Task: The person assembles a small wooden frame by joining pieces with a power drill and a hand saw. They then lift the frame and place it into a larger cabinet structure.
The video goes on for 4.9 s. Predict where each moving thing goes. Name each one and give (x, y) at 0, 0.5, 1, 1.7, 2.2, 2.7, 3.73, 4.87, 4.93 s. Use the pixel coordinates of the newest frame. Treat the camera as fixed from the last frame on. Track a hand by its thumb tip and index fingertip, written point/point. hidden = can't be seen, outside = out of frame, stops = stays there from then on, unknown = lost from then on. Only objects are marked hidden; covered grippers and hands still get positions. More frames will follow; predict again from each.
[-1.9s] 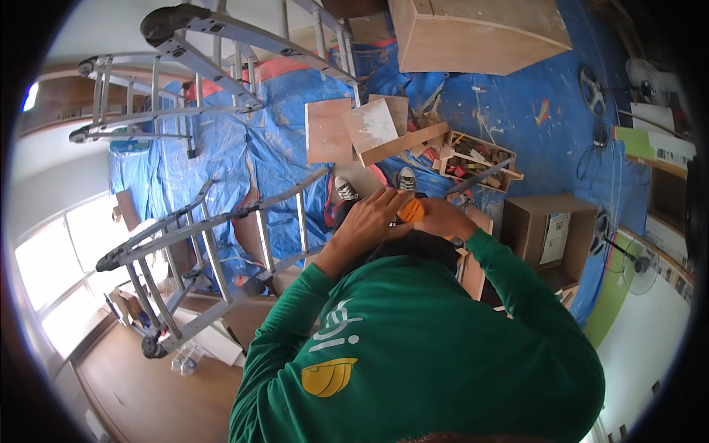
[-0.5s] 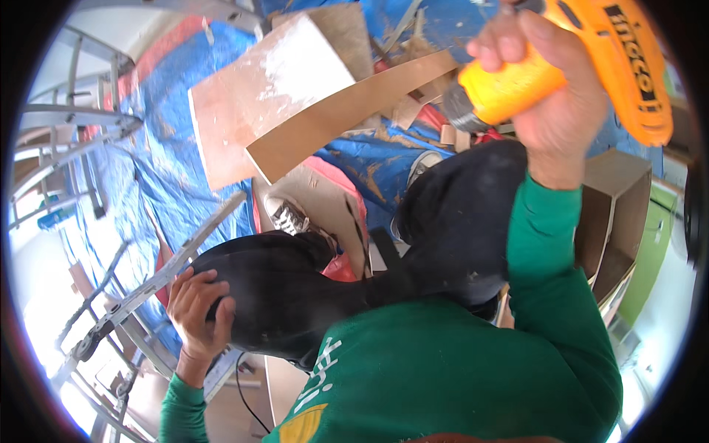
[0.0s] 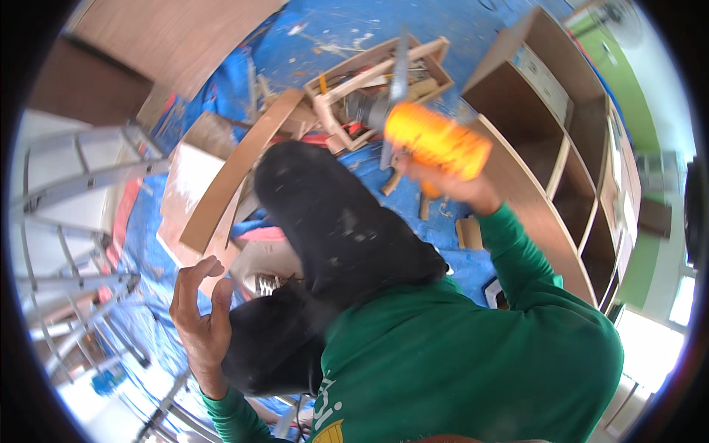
yellow cordless drill: (434, 144) (419, 232) (427, 227) stops
left hand: (226, 280)/(211, 263) (286, 202)/(273, 171) (204, 178)/(196, 158) (198, 185)/(184, 167) (250, 186)/(219, 174) (242, 200)/(209, 187) (246, 190)/(215, 182) (248, 189)/(221, 178) (246, 190)/(221, 179)
right hand: (403, 170)/(395, 142) (416, 231)/(412, 223) (485, 223)/(485, 221) (494, 224)/(495, 228) (460, 145)/(460, 148) (189, 166)/(187, 162) (232, 163)/(232, 158) (227, 167)/(227, 161) (227, 167)/(227, 161)

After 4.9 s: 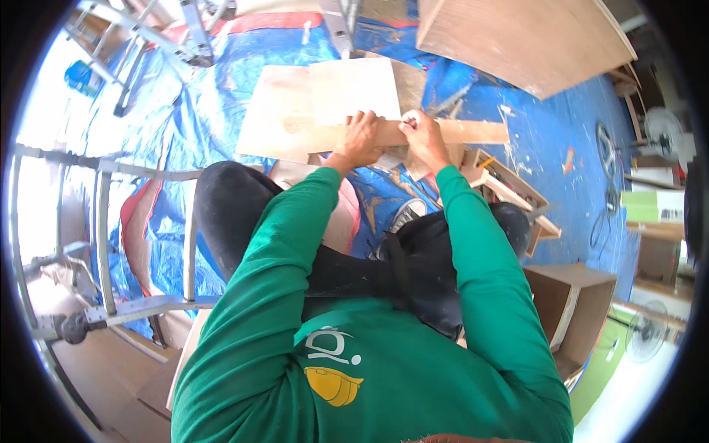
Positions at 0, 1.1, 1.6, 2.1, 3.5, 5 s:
yellow cordless drill: (434, 315) (434, 315) (434, 315) (434, 315) (485, 284) (428, 110)
long plywood strip: (401, 133) (420, 132) (424, 130) (407, 121) (401, 126) (403, 130)
small black screw: (409, 123) (400, 123) (398, 126) hidden hidden (382, 121)
left hand: (383, 149)/(383, 119) (391, 144)/(395, 129) (392, 132)/(390, 128) (371, 121)/(373, 112) (383, 125)/(385, 117) (386, 125)/(383, 123)
right hand: (400, 123)/(404, 119) (398, 124)/(401, 122) (396, 130)/(401, 122) (495, 264)/(498, 260) (465, 289)/(471, 284) (427, 133)/(425, 129)

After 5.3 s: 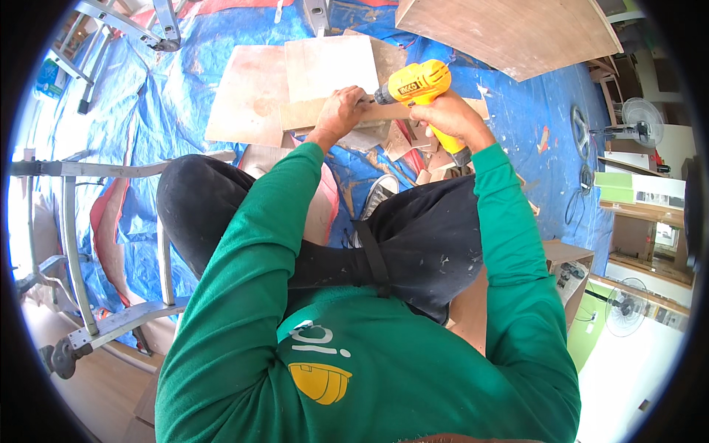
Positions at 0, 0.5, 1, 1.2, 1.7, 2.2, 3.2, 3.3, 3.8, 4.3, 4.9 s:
yellow cordless drill: (420, 89) (400, 74) (406, 73) (408, 75) (409, 80) (405, 78) (529, 150) (539, 186) (379, 263) (397, 298) hidden
long plywood strip: (385, 111) (382, 110) (387, 110) (388, 109) (385, 111) (382, 110) (396, 104) (399, 104) (408, 107) (408, 107) (389, 107)
left hand: (366, 103)/(363, 101) (371, 106)/(364, 102) (374, 107)/(369, 102) (370, 121)/(367, 95) (371, 130)/(356, 94) (371, 129)/(357, 93) (355, 124)/(338, 81) (348, 114)/(335, 75) (325, 69)/(310, 39) (278, 46)/(267, 41) (302, 126)/(292, 84)
right hand: (416, 113)/(412, 107) (404, 103)/(404, 100) (406, 105)/(406, 103) (408, 106)/(407, 104) (406, 109)/(407, 107) (402, 105)/(401, 104) (533, 124)/(537, 116) (568, 176)/(572, 172) (399, 277)/(405, 270) (429, 342)/(433, 338) (426, 326)/(426, 328)

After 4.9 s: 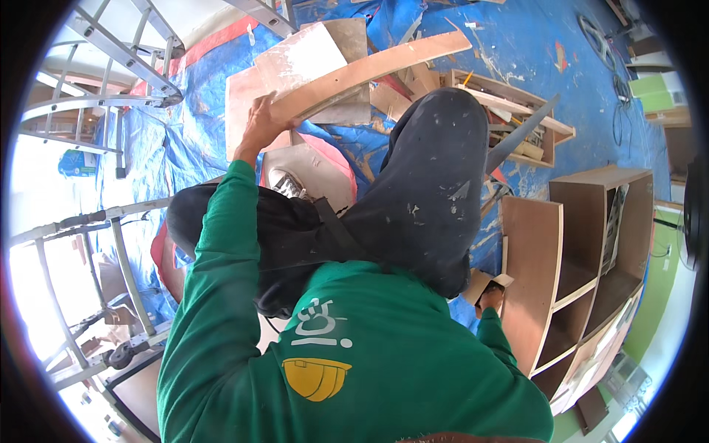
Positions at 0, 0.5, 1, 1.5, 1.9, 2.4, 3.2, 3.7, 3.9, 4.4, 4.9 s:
yellow cordless drill: hidden hidden hidden hidden hidden (431, 236) (527, 119) (328, 26) (312, 62) (303, 75) (289, 73)
long plywood strip: (360, 73) (363, 70) (360, 70) (397, 53) (397, 53) (397, 53) (337, 71) (324, 80) (357, 61) (340, 72) (316, 89)
small black screw: hidden hidden hidden (335, 55) hidden hidden (257, 117) (279, 104) (276, 108) stops
left hand: (293, 122)/(272, 91) (290, 131)/(279, 99) (290, 132)/(278, 100) (336, 86)/(342, 53) (272, 80)/(274, 70) (240, 109)/(239, 102) (273, 107)/(274, 104) (289, 106)/(288, 103) (286, 110)/(285, 106) (291, 108)/(290, 104) (293, 107)/(292, 101)
right hand: (490, 288)/(492, 289) (497, 293)/(499, 293) (562, 164)/(564, 160) (336, 62)/(345, 58) (474, 57)/(484, 55) (441, 259)/(453, 241) (488, 133)/(490, 118) (303, 62)/(307, 59) (305, 86)/(309, 82) (305, 99)/(312, 99) (296, 96)/(308, 93)

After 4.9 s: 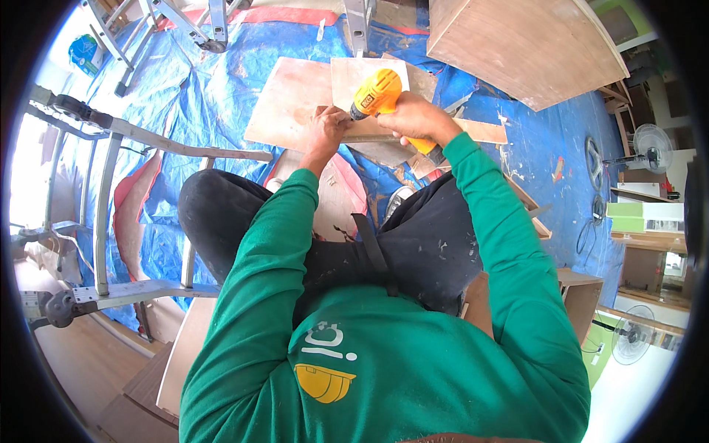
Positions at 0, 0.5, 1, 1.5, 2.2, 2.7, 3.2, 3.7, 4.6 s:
yellow cordless drill: (379, 96) (369, 88) (374, 88) (372, 94) (365, 100) (494, 102) (441, 271) (407, 295) hidden
long plywood strip: (404, 127) (386, 126) (389, 125) (389, 127) (388, 131) (417, 134) (454, 140) (469, 130) (452, 118)
hand saw with wooden handle: (537, 230) (537, 230) (537, 230) (537, 230) (537, 230) (537, 230) (537, 230) (537, 230) (581, 265)
left hand: (349, 123)/(350, 117) (337, 106)/(319, 100) (345, 116)/(338, 106) (336, 123)/(343, 103) (336, 122)/(343, 105) (337, 118)/(333, 105) (404, 144)/(406, 115) (394, 123)/(394, 100) (429, 127)/(432, 104)
right hand: (380, 121)/(385, 123) (375, 115)/(379, 115) (380, 115)/(383, 116) (376, 118)/(379, 117) (379, 120)/(375, 116) (476, 117)/(478, 102) (436, 279)/(445, 274) (417, 269)/(435, 267) (534, 325)/(539, 324)

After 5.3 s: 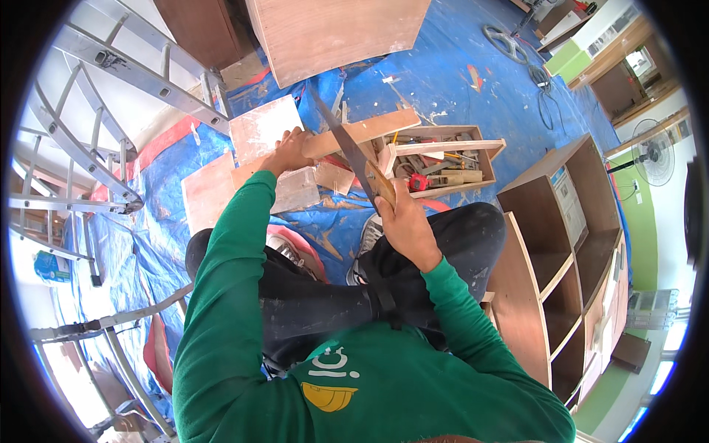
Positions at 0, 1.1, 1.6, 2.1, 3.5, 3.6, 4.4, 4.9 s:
long plywood strip: (329, 141) (331, 140) (329, 140) (329, 139) (326, 143) (328, 141) (328, 142) (339, 168)
hand saw with wooden handle: (353, 153) (349, 157) (356, 154) (369, 165) (368, 158) (357, 147) (330, 125) (344, 150)
left hand: (315, 166)/(308, 139) (321, 131)/(312, 138) (321, 132)/(312, 137) (320, 130)/(312, 135) (323, 133)/(310, 138) (325, 131)/(310, 139) (323, 127)/(311, 137) (338, 149)/(327, 154)
right hand: (380, 202)/(393, 185) (380, 211)/(391, 189) (390, 200)/(399, 184) (408, 214)/(414, 197) (425, 207)/(426, 191) (395, 178)/(400, 169) (351, 144)/(359, 136) (366, 175)/(377, 169)

